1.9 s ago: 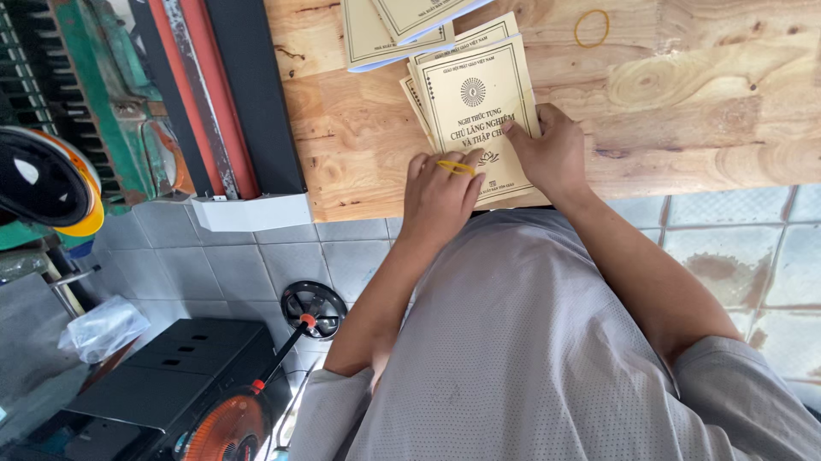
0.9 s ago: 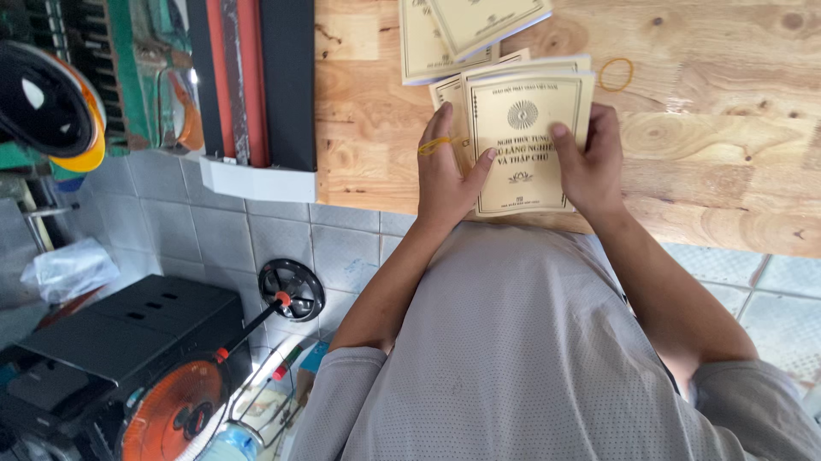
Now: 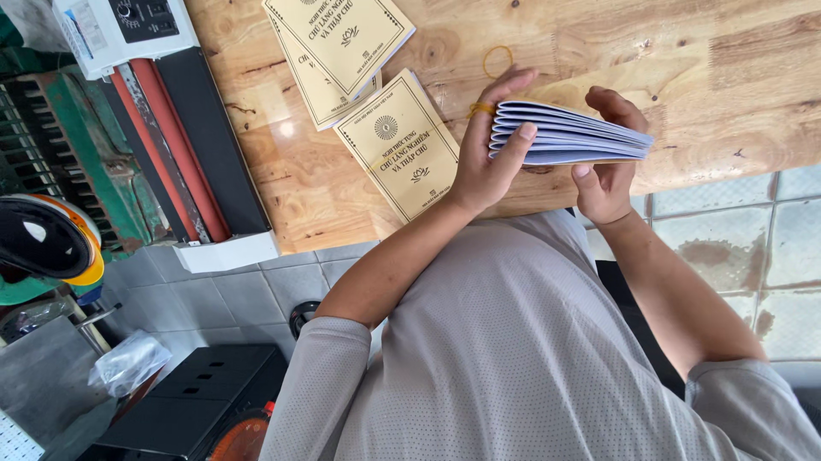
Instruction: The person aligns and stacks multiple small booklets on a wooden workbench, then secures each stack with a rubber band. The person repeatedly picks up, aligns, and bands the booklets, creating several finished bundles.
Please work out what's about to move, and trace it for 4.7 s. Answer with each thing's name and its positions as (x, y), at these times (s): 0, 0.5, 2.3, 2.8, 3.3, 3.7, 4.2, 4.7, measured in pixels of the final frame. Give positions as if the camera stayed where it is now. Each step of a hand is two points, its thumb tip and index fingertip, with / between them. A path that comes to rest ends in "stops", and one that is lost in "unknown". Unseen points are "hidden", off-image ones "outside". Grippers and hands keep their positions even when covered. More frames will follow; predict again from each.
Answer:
cream booklet bundle: (568, 133) (569, 131) (599, 125) stops
cream booklet bundle: (344, 28) (344, 28) (344, 28) (383, 42) (422, 55) (482, 209) (437, 202) (425, 164)
bunch of yellow rubber bands: (482, 109) (480, 109) (383, 133) (380, 132) (378, 127) (382, 131) (414, 144) (423, 165)
left hand: (530, 125)/(525, 86) (528, 125)/(521, 89) (407, 150)/(395, 140) (412, 151)/(398, 157) (407, 143)/(395, 150) (403, 144)/(394, 151) (438, 170)/(426, 158) (438, 181)/(434, 175)
right hand: (572, 163)/(608, 100) (573, 161)/(657, 97) unknown

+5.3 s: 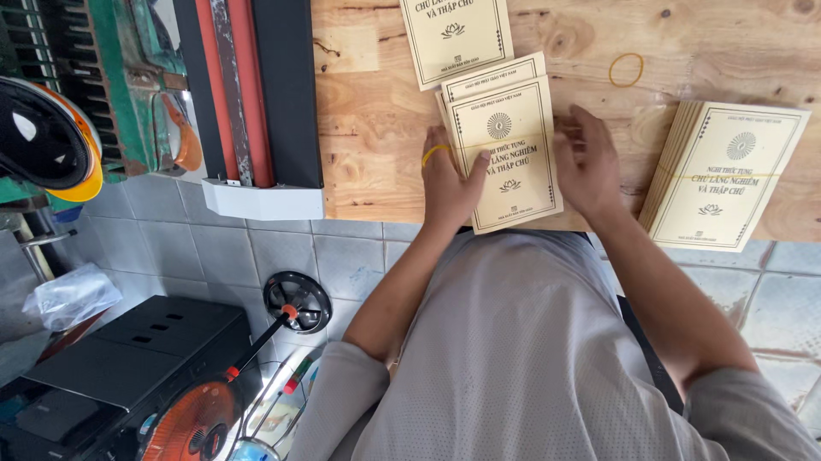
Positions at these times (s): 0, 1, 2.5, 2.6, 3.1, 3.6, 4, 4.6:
cream booklet bundle: (505, 154) (736, 25) (691, 19) (694, 13) (706, 13) (706, 10) (704, 17) (701, 22)
bunch of yellow rubber bands: (435, 152) (584, 12) (561, 45) (559, 47) (554, 56) (553, 46) stops
left hand: (487, 152)/(446, 124) (675, 73)/outside (656, 71)/outside (654, 74)/outside (636, 87)/(586, 2) (601, 57)/(591, 13) (609, 47)/(598, 8) (605, 35)/(607, 16)
right hand: (561, 140)/(570, 113) (703, 55)/outside (708, 32)/outside (711, 21)/outside (728, 10)/outside (729, 12)/outside (725, 17)/outside (725, 21)/outside

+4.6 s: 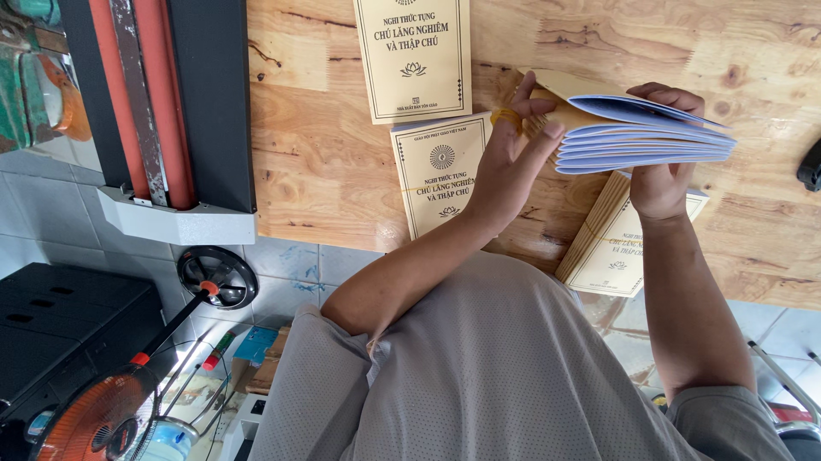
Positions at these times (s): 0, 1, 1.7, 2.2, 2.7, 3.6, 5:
cream booklet bundle: (629, 131) (586, 59) (560, 144) (574, 98) (569, 67) (653, 85) (620, 108)
bunch of yellow rubber bands: (505, 117) (502, 13) (556, 2) (559, 52) (472, 39) (511, 61) (510, 50)
left hand: (551, 128)/(555, 98) (551, 26)/(536, 11) (559, 40)/(552, 29) (562, 84)/(550, 78) (540, 70)/(502, 17) (586, 136)/(565, 34) (554, 141)/(549, 55)
right hand: (647, 135)/(650, 104) (704, 44)/(702, 37) (582, 149)/(583, 138) (578, 84)/(568, 82) (616, 52)/(633, 18) (642, 124)/(670, 67) (603, 139)/(626, 72)

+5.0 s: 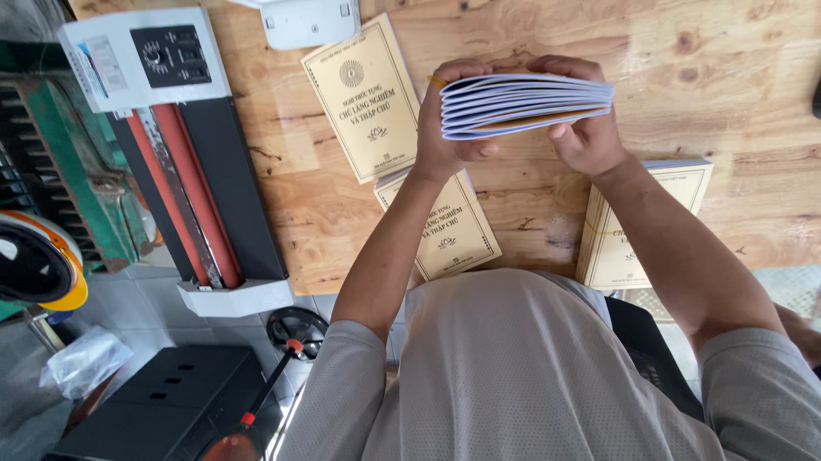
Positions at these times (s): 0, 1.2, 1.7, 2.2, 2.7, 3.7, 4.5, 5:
cream booklet bundle: (526, 105) (486, 126) (492, 131) (531, 149) (653, 251) (644, 233) stops
cream booklet bundle: (364, 100) (364, 100) (364, 100) (364, 100) (364, 100) (364, 100) (392, 91) (430, 102)
bunch of yellow rubber bands: (437, 82) hidden hidden hidden (614, 256) (381, 294) (566, 99) (537, 153)
left hand: (502, 146)/(478, 73) (490, 146)/(456, 93) (483, 151)/(455, 98) (494, 150)/(478, 123) (580, 251)/(557, 220) (420, 253)/(421, 268) (386, 101)/(372, 117) (404, 86)/(384, 97)
right hand: (549, 131)/(558, 63) (646, 144)/(624, 43) (574, 150)/(553, 73) (559, 146)/(584, 129) (670, 213)/(662, 209) (424, 258)/(405, 250) (601, 89)/(620, 61) (472, 107)/(468, 101)

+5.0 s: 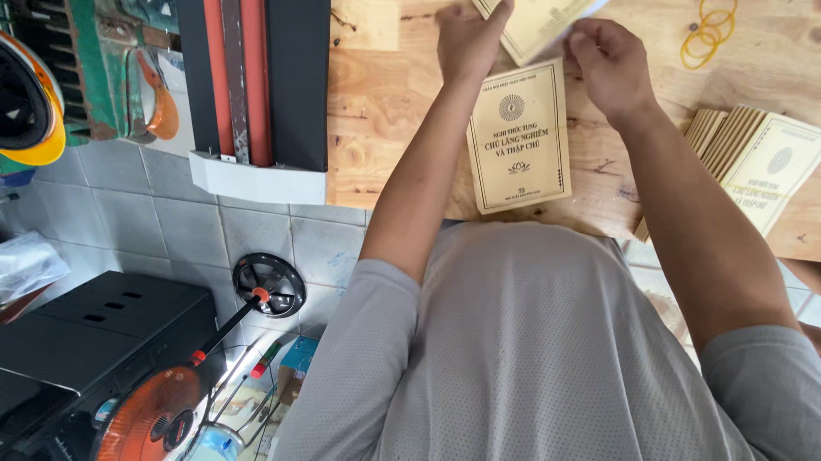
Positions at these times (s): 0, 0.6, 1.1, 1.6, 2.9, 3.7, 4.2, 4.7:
cream booklet bundle: (539, 15) (601, 121) (565, 212) (501, 201) (570, 161) (536, 167) (527, 133) (439, 181)
thin banded stack of cream booklets: (517, 138) (517, 138) (517, 128) (510, 116) (568, 146) (532, 148) (515, 98) (444, 180)
left hand: outside/(474, 9) (534, 159)/(536, 144) (495, 144)/(498, 132) (533, 166)/(522, 157) (539, 169)/(506, 130) (528, 194)/(486, 122) (506, 144)/(489, 125) (434, 132)/(458, 145)
right hand: (579, 35)/(571, 30) (717, 81)/(623, 75) (590, 200)/(597, 186) (518, 189)/(528, 175) (574, 147)/(585, 127) (548, 169)/(560, 126) (544, 144)/(551, 116) (648, 86)/(672, 69)

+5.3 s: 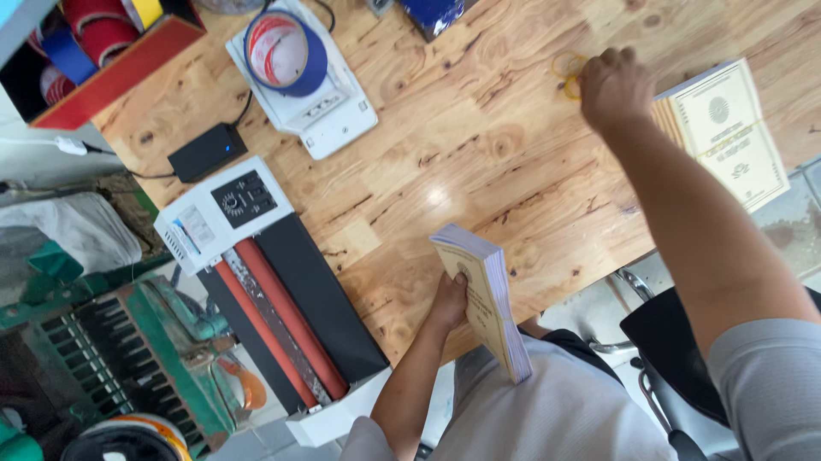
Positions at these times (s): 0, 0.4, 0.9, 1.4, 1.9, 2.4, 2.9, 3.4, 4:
cream booklet bundle: (482, 301) (467, 302) (487, 293) outside outside outside outside outside outside
thin banded stack of cream booklets: (493, 295) (476, 298) (487, 293) outside outside outside outside outside outside
bunch of yellow rubber bands: (576, 83) (593, 127) (633, 423) outside outside outside outside stops
left hand: (461, 269)/(480, 259) (445, 268)/(468, 257) (523, 270)/(515, 280) outside outside outside outside outside outside
right hand: (579, 74)/(592, 71) (594, 136)/(597, 130) (624, 415)/(627, 410) outside outside outside outside outside outside

